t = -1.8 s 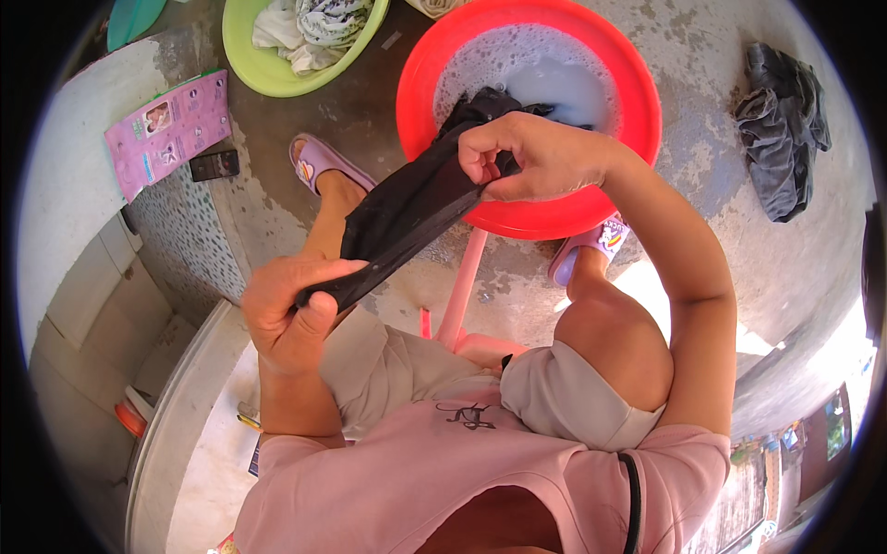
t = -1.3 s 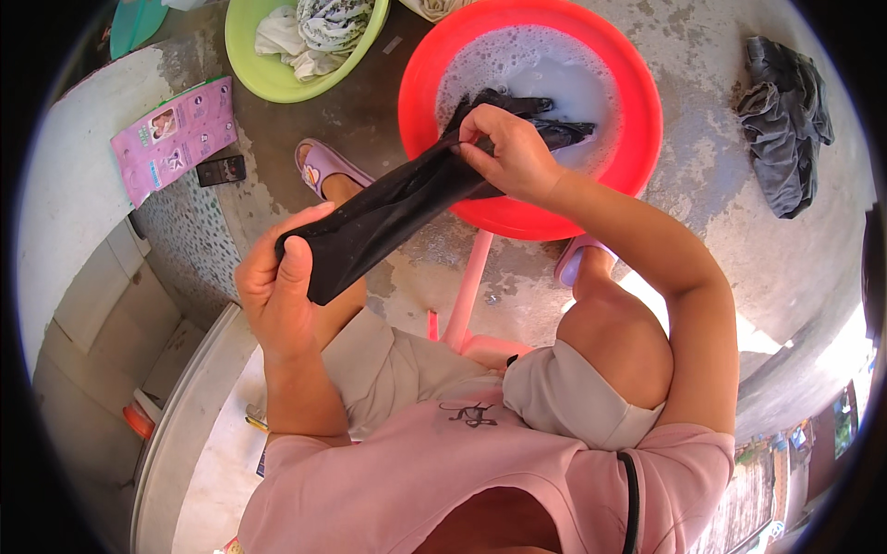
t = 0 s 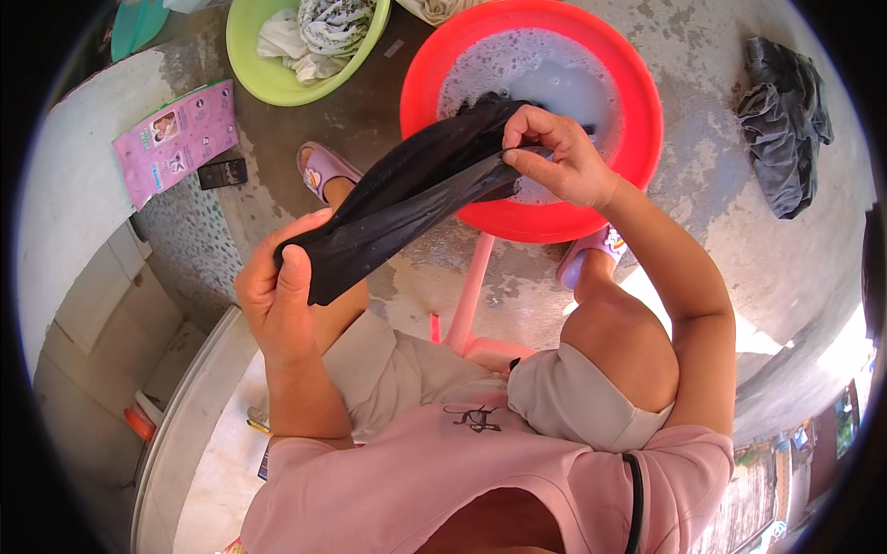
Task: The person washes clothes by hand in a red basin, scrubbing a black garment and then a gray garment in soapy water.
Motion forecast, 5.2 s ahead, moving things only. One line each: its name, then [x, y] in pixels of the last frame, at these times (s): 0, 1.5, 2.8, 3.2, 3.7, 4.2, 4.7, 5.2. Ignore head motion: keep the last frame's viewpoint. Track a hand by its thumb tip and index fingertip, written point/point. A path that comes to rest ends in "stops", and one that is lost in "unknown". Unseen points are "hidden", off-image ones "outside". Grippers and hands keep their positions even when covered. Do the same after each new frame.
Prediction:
black garment: [423, 180] [431, 205] [436, 221] [442, 221] [430, 219] [440, 226] [455, 227] [440, 227]
left hand: [291, 251]/[316, 220] [409, 390]/[346, 348] [421, 401]/[354, 364] [428, 405]/[356, 366] [430, 403]/[376, 373] [433, 408]/[358, 371] unknown
right hand: [507, 158]/[513, 154] [484, 165]/[476, 159] [515, 205]/[513, 196] [504, 210]/[485, 197] [508, 207]/[501, 198] [513, 200]/[508, 192] [498, 211]/[488, 200] [503, 208]/[496, 193]

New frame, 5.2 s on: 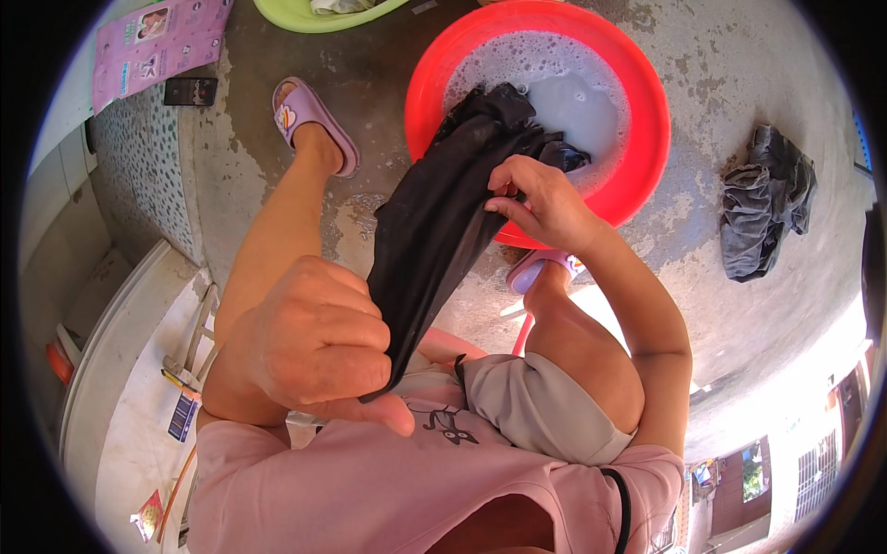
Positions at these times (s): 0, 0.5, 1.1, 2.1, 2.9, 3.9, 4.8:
black garment: [443, 211] [441, 210] [532, 286] [515, 448] [567, 153] [538, 153] [557, 167]
left hand: [414, 428]/[330, 368] [409, 428]/[331, 367] [396, 530]/[396, 457] [339, 413]/[437, 419] [574, 98]/[574, 99] [482, 86]/[472, 85] [532, 75]/[546, 88]
right hand: [495, 203]/[495, 187] [492, 202]/[499, 194] [609, 289]/[642, 273] [712, 498]/[729, 468] [634, 102]/[622, 92] [544, 79]/[565, 66] [530, 78]/[536, 91]

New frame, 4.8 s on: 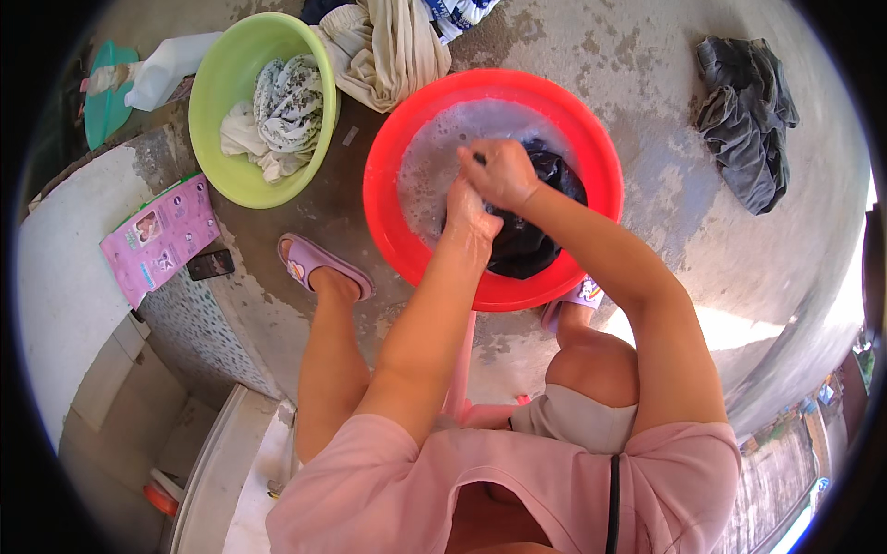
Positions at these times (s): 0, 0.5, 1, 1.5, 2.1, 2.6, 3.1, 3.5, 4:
black garment: [527, 222] [514, 215] [526, 222] [497, 204] [531, 198] [515, 222] [487, 214] [503, 205] [532, 192]
left hand: [463, 151]/[486, 149] [443, 178]/[439, 173] [454, 158]/[476, 153] [417, 168]/[429, 174] [430, 155]/[452, 142] [465, 169]/[488, 165] [370, 232]/[407, 205] [440, 177]/[431, 180] [433, 149]/[451, 144]
right hand: [458, 160]/[472, 164] [481, 152]/[482, 142] [452, 157]/[457, 160] [458, 123]/[476, 118] [429, 213]/[438, 203] [454, 152]/[474, 164] [542, 186]/[558, 166] [465, 144]/[483, 118] [441, 202]/[445, 187]

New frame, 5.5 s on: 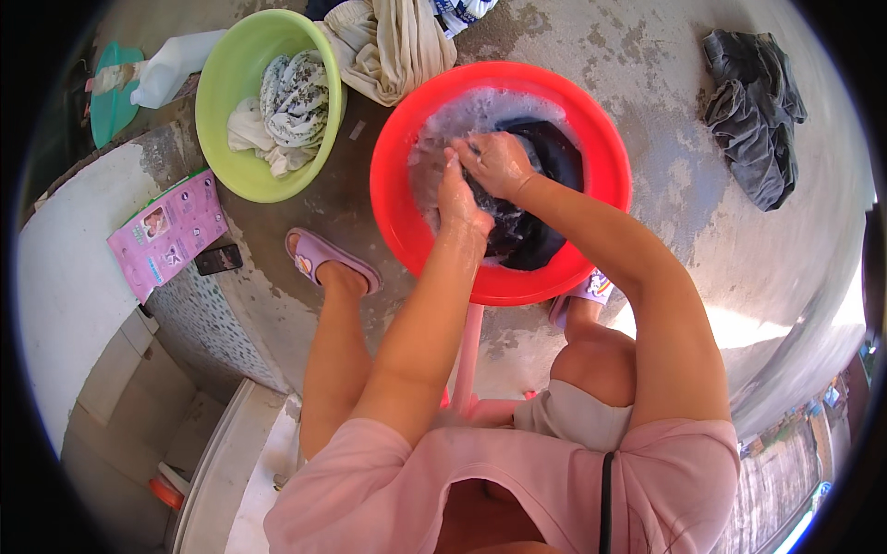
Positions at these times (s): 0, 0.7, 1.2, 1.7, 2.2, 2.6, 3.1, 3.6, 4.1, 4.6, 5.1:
black garment: [527, 215] [504, 235] [496, 192] [517, 222] [533, 217] [496, 208] [528, 201] [520, 225] [502, 216] [480, 210] [481, 205]
left hand: [446, 149]/[472, 145] [421, 302]/[395, 276] [436, 163]/[430, 165] [445, 147]/[452, 139] [464, 153]/[488, 150] [441, 175]/[429, 170] [440, 151]/[459, 143] [490, 184]/[490, 179] [439, 232]/[449, 209] [404, 206]/[399, 199] [390, 214]/[379, 204]
right hand: [454, 159]/[464, 164] [560, 216]/[565, 183] [496, 123]/[513, 117] [458, 178]/[461, 164] [458, 174]/[475, 177] [470, 142]/[478, 125] [441, 205]/[445, 192] [468, 173]/[488, 167] [567, 174]/[561, 153] [543, 220]/[544, 215] [544, 178]/[542, 170]

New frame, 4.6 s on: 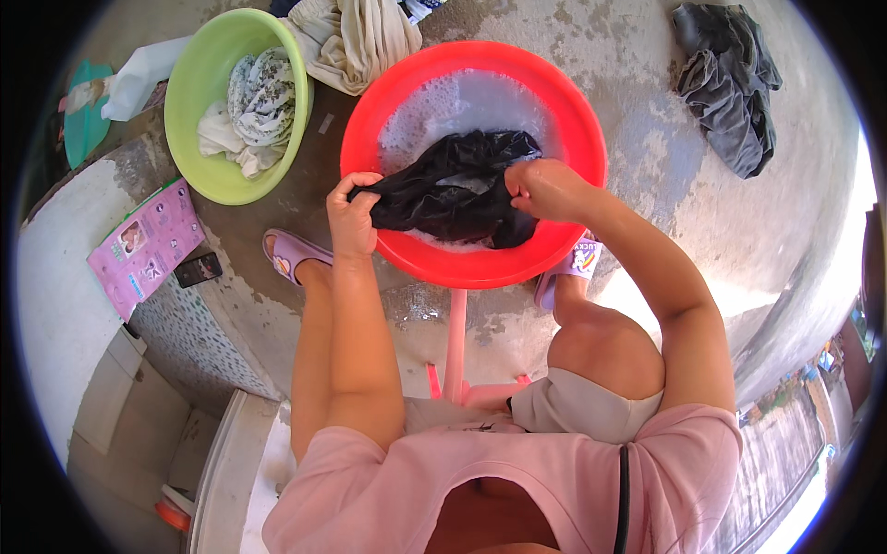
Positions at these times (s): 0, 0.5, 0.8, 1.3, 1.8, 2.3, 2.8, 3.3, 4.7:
black garment: [455, 190] [455, 184] [465, 188] [449, 188] [477, 184] [494, 180] [481, 201] [482, 199] [504, 182]
left hand: [377, 192]/[372, 185] [364, 202]/[352, 192] [373, 203]/[367, 199] [362, 200]/[355, 193] [389, 221]/[386, 214] [393, 216]/[394, 207] [376, 207]/[367, 203] [383, 207]/[374, 204] [412, 128]/[435, 118]
right hand: [520, 196]/[521, 191] [518, 152]/[515, 144] [552, 191]/[552, 191] [495, 218]/[497, 202] [566, 148]/[578, 143] [571, 158]/[582, 151] [552, 142]/[555, 135] [563, 135]/[563, 126] [425, 185]/[428, 174]

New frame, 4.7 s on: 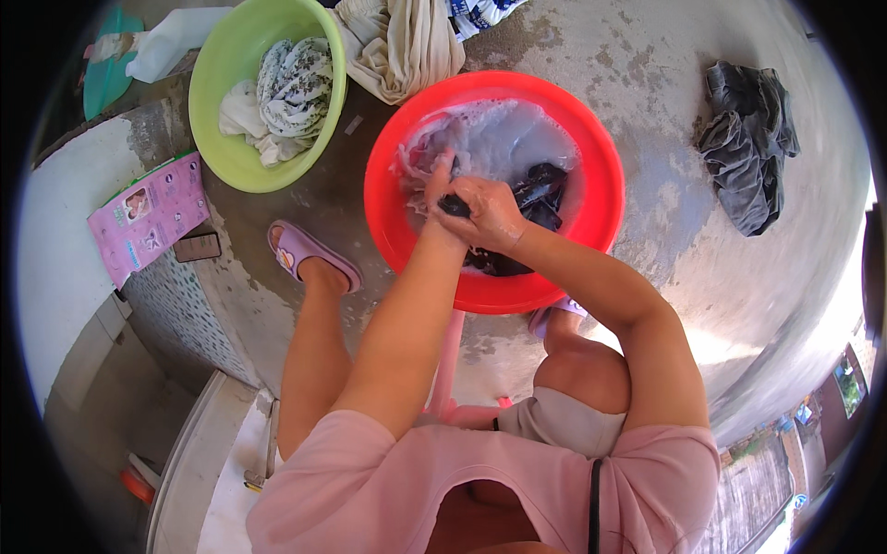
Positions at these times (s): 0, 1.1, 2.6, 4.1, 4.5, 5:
black garment: [524, 215] [503, 232] [490, 201] [499, 213] [491, 220] [493, 206]
left hand: [444, 146]/[467, 139] [444, 163]/[436, 156] [457, 175]/[444, 167] [464, 194]/[485, 185] [493, 202]/[476, 164] [444, 156]/[492, 155]
right hand: [449, 206]/[453, 195] [449, 182]/[458, 178] [535, 126]/[546, 109] [519, 154]/[534, 159] [506, 152]/[499, 136] [452, 236]/[470, 224]

